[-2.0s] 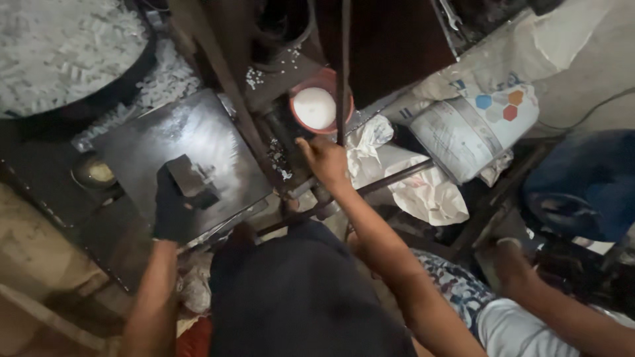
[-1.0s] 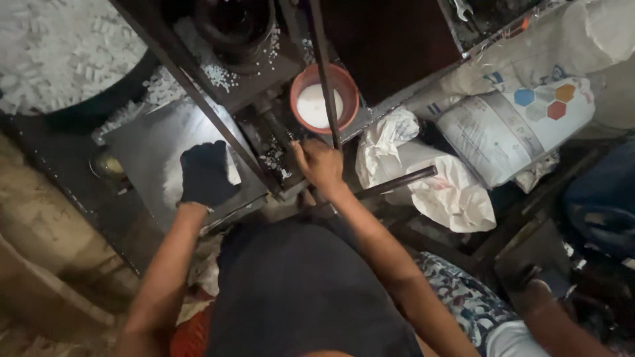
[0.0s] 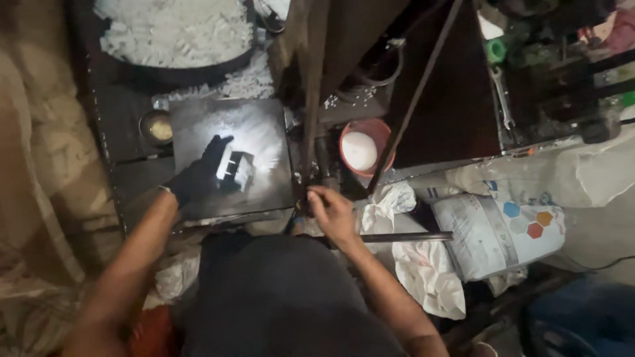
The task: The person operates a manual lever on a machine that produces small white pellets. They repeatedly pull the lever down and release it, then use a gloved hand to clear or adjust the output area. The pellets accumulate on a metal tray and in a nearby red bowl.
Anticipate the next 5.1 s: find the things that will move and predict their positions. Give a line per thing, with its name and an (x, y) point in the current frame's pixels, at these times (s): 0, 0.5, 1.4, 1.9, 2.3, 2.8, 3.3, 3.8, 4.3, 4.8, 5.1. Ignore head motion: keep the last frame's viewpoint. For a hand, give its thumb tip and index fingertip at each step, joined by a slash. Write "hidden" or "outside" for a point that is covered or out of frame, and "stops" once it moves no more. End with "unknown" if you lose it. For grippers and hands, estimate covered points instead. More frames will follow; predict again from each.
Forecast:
steel mold block with pins: (234, 168) (220, 169) (218, 171) (209, 164) (216, 168) (229, 174) (229, 174) (229, 174) (229, 167) (258, 143) (283, 119)
steel mold cover plate: (284, 122) (284, 122) (284, 122) (284, 122) (284, 122) (275, 144) (266, 166) (257, 188) (244, 177) hidden hidden
left hand: (236, 188)/(229, 140) (210, 156)/(208, 151) (187, 179)/(184, 167) (223, 192)/(185, 156) (217, 180)/(199, 166) (274, 185)/(273, 173) (294, 141)/(288, 133) (241, 208)/(235, 196) (224, 182)/(209, 161) (255, 164)/(243, 135) (282, 134)/(269, 104)
right hand: (311, 195)/(312, 190) (227, 173)/(228, 179) (260, 169)/(256, 171) (217, 153)/(193, 126) (216, 158)/(204, 150) (328, 179)/(329, 177) (338, 176)/(340, 174) (266, 202)/(276, 178) (237, 173)/(250, 162) (330, 178)/(334, 177) (330, 172)/(334, 174)

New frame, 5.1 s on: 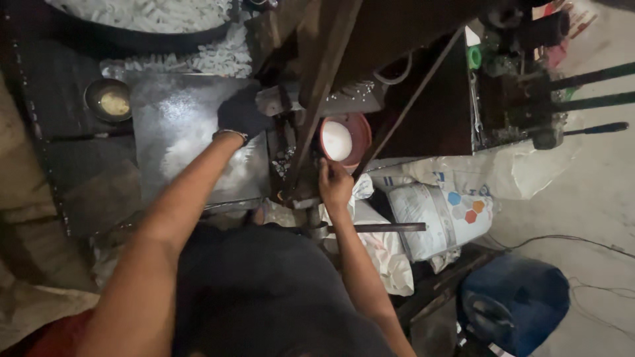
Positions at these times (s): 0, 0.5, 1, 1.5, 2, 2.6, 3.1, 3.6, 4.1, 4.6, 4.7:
steel vise T-handle bar: (319, 229) (319, 229) (319, 229) (319, 226) (321, 228) (324, 225) (342, 230) stops
black-handled control lever: (600, 129) (600, 129) (600, 129) (600, 129) (600, 129) (600, 129) (600, 129) (598, 118) (597, 106) (596, 112) (599, 112)
left hand: (273, 118)/(259, 85) (283, 111)/(270, 94) (273, 121)/(275, 118) (223, 218)/(223, 216) (258, 242)/(255, 224) (263, 253)/(257, 237) (297, 208)/(289, 181) (316, 169)/(316, 168) (311, 161)/(312, 160) (316, 166)/(313, 165) (314, 165)/(314, 166)
right hand: (323, 161)/(327, 162) (321, 156)/(324, 164) (328, 163)/(330, 163) (327, 216)/(326, 218) (392, 213)/(381, 206) (402, 177)/(402, 193) (403, 181)/(401, 189) outside (618, 68)/(614, 74) (633, 69)/(626, 71) outside/(627, 71)

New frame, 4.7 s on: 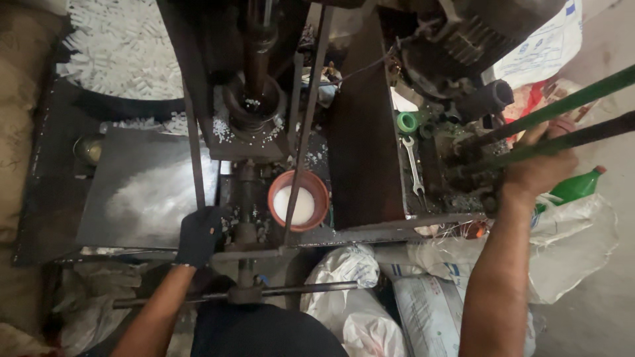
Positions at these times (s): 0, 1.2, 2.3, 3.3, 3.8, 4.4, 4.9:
steel mold block with pins: (227, 168) (227, 168) (227, 168) (227, 168) (227, 168) (227, 168) (197, 168)
steel vise T-handle bar: (245, 294) (245, 294) (257, 297) (259, 289) (244, 294) (268, 293) (268, 293)
left hand: (217, 212)/(223, 214) (213, 214)/(216, 206) (174, 308)/(174, 291) (177, 294)/(181, 280) (150, 230)/(159, 217) (194, 204)/(198, 193) (222, 162)/(219, 151)
right hand: (542, 124)/(540, 127) (518, 152)/(526, 159) (391, 252)/(392, 249) (359, 273)/(339, 290) (122, 285)/(133, 289) (257, 173)/(257, 174) (263, 169)/(260, 168)

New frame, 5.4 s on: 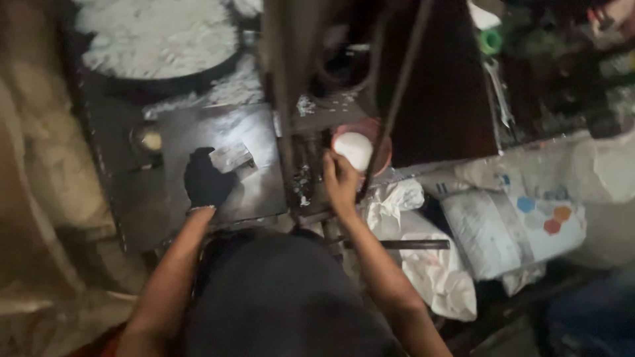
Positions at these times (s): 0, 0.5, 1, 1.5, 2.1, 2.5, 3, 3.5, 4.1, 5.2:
steel mold block with pins: (231, 158) (204, 177) (219, 174) (219, 174) (219, 174) (217, 185) (242, 200) (246, 186) (243, 181) (206, 184)
steel mold cover plate: hidden (225, 186) (240, 198) (253, 173) (268, 145) (278, 127) stops
left hand: (233, 171)/(213, 148) (175, 211)/(179, 207) (226, 234)/(214, 206) (273, 156)/(268, 142) (259, 135)/(254, 131) (227, 206)/(205, 162) (238, 181)/(244, 176) (258, 203)/(247, 156) (249, 202)/(245, 164) (198, 172)/(192, 167)
right hand: (327, 157)/(325, 154) (196, 206)/(230, 162) (219, 219)/(242, 172) (325, 187)/(328, 183) (326, 188)/(327, 182) (327, 185)/(331, 183) (327, 187)/(331, 183) (324, 188)/(328, 184) (326, 187)/(329, 182) (233, 199)/(232, 200)

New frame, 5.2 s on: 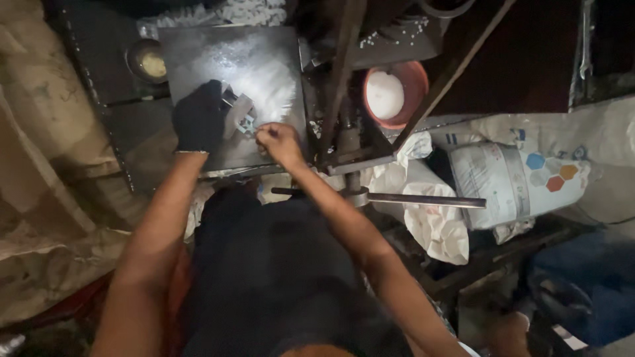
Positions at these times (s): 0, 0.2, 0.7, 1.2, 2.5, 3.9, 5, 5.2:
steel mold block with pins: (235, 113) (233, 112) (233, 115) (228, 100) (244, 118) (240, 108) (297, 31) (305, 36)
white molded plastic piece: (248, 127) (250, 130) (262, 102) hidden hidden hidden hidden hidden
left hand: (227, 98)/(220, 91) (216, 91)/(216, 86) (200, 131)/(194, 115) (227, 137)/(191, 95) (321, 70)/(314, 60) (248, 129)/(222, 101) (309, 50)/(301, 28) (312, 46)/(309, 27)
right hand: (260, 133)/(257, 134) (263, 135)/(260, 137) (274, 87)/(269, 92) (216, 14)/(213, 3) (378, 130)/(381, 129) (263, 138)/(265, 122) (353, 115)/(355, 113) (353, 113)/(356, 108)

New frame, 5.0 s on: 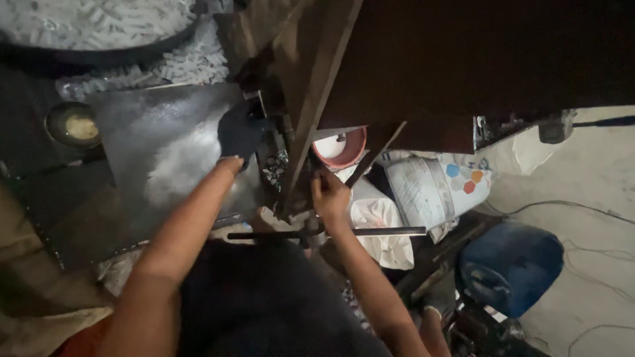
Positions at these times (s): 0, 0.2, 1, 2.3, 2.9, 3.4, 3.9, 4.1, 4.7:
steel mold block with pins: (258, 107) (266, 108) (292, 123) stops
steel vise T-handle bar: (313, 234) (313, 234) (323, 237) (329, 237) (335, 236) stops
black-handled control lever: (607, 123) (607, 123) (607, 123) (607, 123) (607, 123) (621, 105) (619, 112) (621, 115) (616, 106)
left hand: (271, 121)/(261, 100) (272, 114)/(268, 96) (228, 244)/(226, 236) (260, 255)/(266, 233) (303, 172)/(304, 172) (298, 169)/(296, 169) (311, 171)/(308, 170) stops
right hand: (316, 173)/(318, 170) (317, 173)/(319, 168) (325, 214)/(325, 207) (396, 176)/(399, 185) (623, 131)/(631, 116) outside outside outside outside/(631, 70)

